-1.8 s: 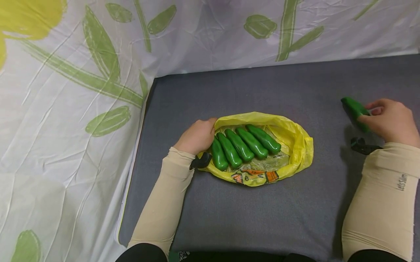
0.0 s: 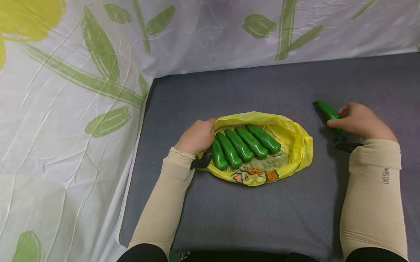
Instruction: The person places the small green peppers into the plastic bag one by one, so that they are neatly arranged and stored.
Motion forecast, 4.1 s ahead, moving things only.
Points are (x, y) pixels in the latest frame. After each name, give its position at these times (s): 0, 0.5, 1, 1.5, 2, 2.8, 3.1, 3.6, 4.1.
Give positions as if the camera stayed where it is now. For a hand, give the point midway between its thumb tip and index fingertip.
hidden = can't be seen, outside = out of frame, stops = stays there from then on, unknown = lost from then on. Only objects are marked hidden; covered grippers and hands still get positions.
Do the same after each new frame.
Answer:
small green pepper: (329, 113) (316, 114) (314, 116) (310, 111) (296, 113) (272, 129) (273, 128) (270, 128) hidden
right hand: (331, 118) (317, 120) (315, 120) (313, 118) (300, 120) (276, 134) (276, 134) (272, 133) unknown

